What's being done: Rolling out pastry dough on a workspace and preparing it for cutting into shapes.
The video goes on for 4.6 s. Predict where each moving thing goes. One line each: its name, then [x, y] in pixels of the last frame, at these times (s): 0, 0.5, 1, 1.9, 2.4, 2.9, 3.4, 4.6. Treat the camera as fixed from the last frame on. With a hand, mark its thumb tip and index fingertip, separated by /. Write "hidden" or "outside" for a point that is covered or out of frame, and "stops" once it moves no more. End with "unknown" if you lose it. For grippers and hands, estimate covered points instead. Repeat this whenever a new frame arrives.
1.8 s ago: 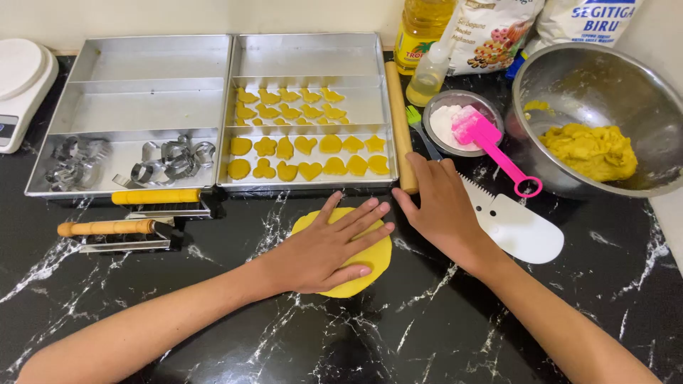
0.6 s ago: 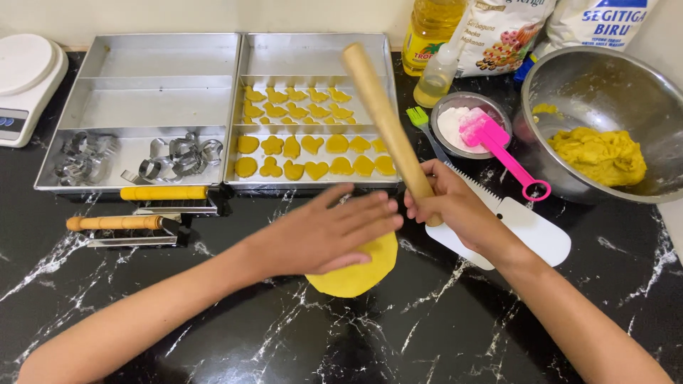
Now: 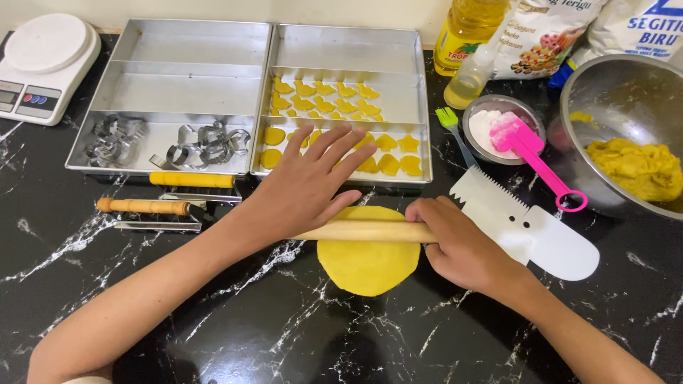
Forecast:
wooden rolling pin: [365, 230] [359, 231] [362, 248] [362, 311] [360, 262] [360, 264] [365, 252] [363, 203]
flattened yellow dough sheet: [368, 251] [368, 251] [365, 247] [364, 260] [362, 268] [361, 258] stops
left hand: [357, 196]/[370, 142] [358, 183]/[359, 129] [347, 222]/[349, 168] [330, 323]/[340, 270] [340, 229]/[338, 173] [336, 251]/[318, 189] [337, 241]/[321, 182] [341, 164]/[322, 106]
right hand: [435, 246]/[413, 221] [411, 188]/[417, 153] [402, 226]/[392, 182] [407, 334]/[386, 287] [396, 227]/[408, 177] [402, 247]/[411, 199] [404, 239]/[412, 190] [399, 160]/[412, 108]

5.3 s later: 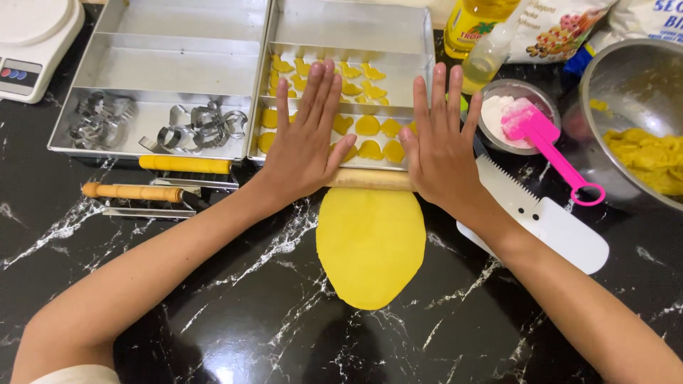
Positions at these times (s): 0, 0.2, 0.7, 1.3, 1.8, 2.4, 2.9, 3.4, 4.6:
wooden rolling pin: [371, 179] [370, 196] [368, 231] [360, 295] [370, 224] [360, 304] [370, 226] [370, 228] [368, 222]
left hand: [353, 135]/[334, 75] [354, 173]/[334, 110] [344, 186]/[338, 126] [348, 311]/[345, 250] [354, 166]/[341, 109] [339, 342]/[342, 281] [350, 189]/[337, 130] [351, 199]/[341, 140] [339, 217]/[344, 168]
right hand: [405, 131]/[423, 79] [396, 169]/[413, 116] [413, 181]/[422, 129] [394, 311]/[383, 258] [404, 168]/[420, 120] [401, 332]/[386, 281] [400, 180]/[409, 127] [395, 197]/[408, 149] [397, 210]/[403, 158]

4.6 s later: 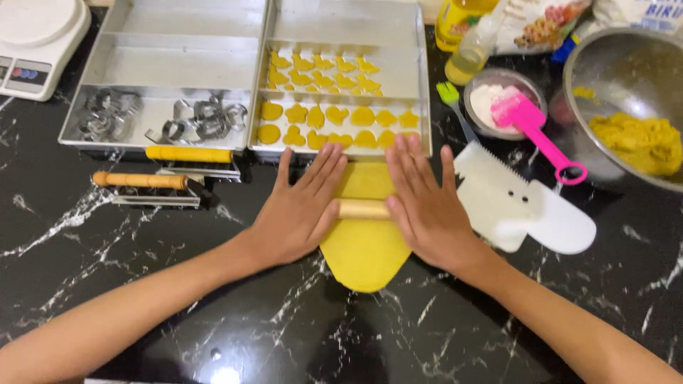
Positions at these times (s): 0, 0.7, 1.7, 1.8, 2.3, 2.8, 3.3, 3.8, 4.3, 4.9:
wooden rolling pin: [364, 209] [367, 257] [362, 232] [361, 240] [364, 206] [365, 183] [369, 190] [369, 177] [369, 182] [363, 143]
left hand: [336, 205]/[339, 158] [346, 239]/[346, 190] [336, 192]/[330, 136] [338, 222]/[331, 165] [331, 165]/[325, 108] [332, 130]/[317, 74] [341, 163]/[326, 108] [341, 151]/[330, 95] [347, 176]/[361, 137] [348, 206]/[381, 189]
right hand: [392, 198]/[396, 146] [391, 233]/[389, 183] [396, 185]/[403, 139] [393, 219]/[395, 170] [406, 158]/[418, 109] [410, 135]/[424, 88] [402, 165]/[412, 118] [401, 150]/[409, 104] [386, 194]/[401, 171] [397, 177]/[416, 149]

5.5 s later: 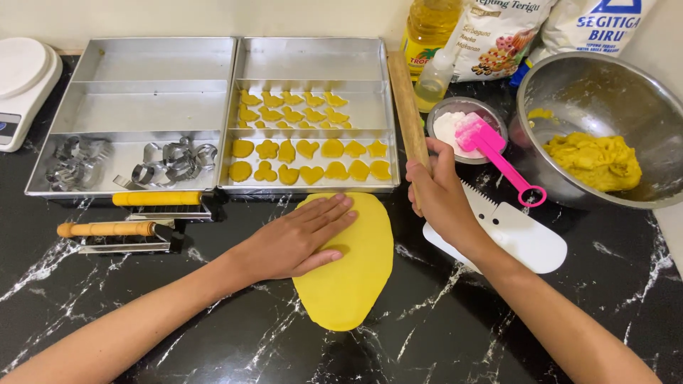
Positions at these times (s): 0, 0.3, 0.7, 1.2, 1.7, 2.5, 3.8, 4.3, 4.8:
wooden rolling pin: [410, 123] [410, 131] [407, 134] [399, 135] stops
white rectangular dough scraper: [458, 239] [458, 239] [458, 239] [458, 239] [458, 239] [459, 237] [426, 239] [416, 241] [420, 235]
left hand: [340, 257]/[351, 209] [341, 256]/[350, 206] [339, 255]/[351, 208] [339, 253]/[351, 209] [337, 252]/[350, 211] [337, 251]/[351, 211] [361, 263]/[367, 214] [355, 247]/[368, 225] [357, 262]/[373, 239]
right hand: [410, 163]/[420, 146] [413, 166]/[423, 144] [409, 183]/[424, 134] [395, 200]/[409, 139] [427, 227]/[440, 188] [438, 243]/[446, 198] [413, 225]/[411, 205] [409, 232]/[408, 222] [413, 227]/[408, 219]

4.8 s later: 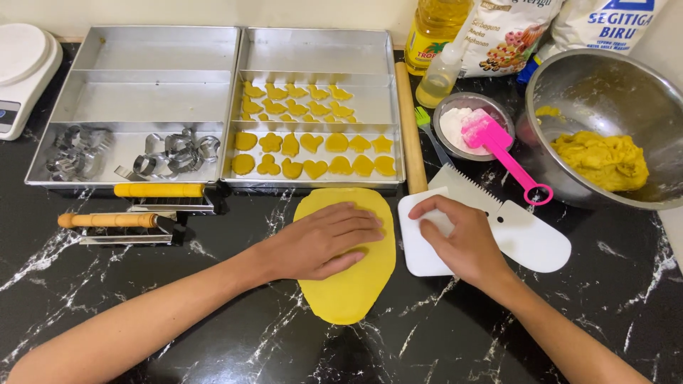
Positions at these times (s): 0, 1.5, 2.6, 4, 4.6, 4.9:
flattened yellow dough sheet: [346, 255] [340, 258] [335, 259] [319, 259] [318, 258] [311, 258]
white rectangular dough scraper: [429, 233] [407, 239] [392, 246] [364, 245] [364, 240] [353, 240]
left hand: [363, 258]/[380, 235] [356, 247]/[381, 231] [348, 242]/[374, 229] [315, 246]/[354, 227] [311, 245]/[331, 239] [301, 246]/[322, 235]
right hand: [420, 224]/[414, 216] [394, 236]/[396, 230] [385, 245]/[386, 241] [360, 243]/[364, 240] [364, 243]/[365, 234] [353, 245]/[353, 236]

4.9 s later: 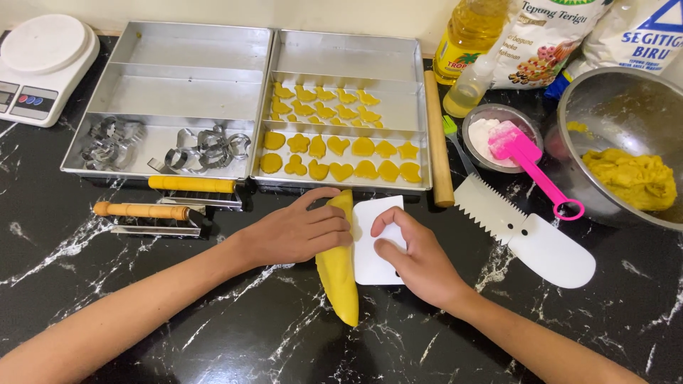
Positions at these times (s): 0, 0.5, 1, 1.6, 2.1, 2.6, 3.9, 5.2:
flattened yellow dough sheet: [337, 257] [331, 258] [318, 256] [294, 249] [338, 252] [408, 241] [429, 230] [381, 211]
white rectangular dough scraper: [380, 241] [386, 236] [364, 240] [345, 240] [444, 258] [489, 242] stops
left hand: [328, 244]/[350, 235] [324, 243]/[347, 234] [308, 243]/[345, 229] [268, 242]/[301, 229] [315, 244]/[357, 225] [393, 227]/[419, 213] [410, 222]/[405, 204] [351, 195]/[339, 185]
right hand: [379, 246]/[379, 238] [386, 239]/[386, 231] [362, 245]/[362, 235] [346, 247]/[344, 235] [452, 264]/[447, 247] [496, 251]/[497, 234] [442, 222]/[432, 204] [416, 206]/[413, 195]

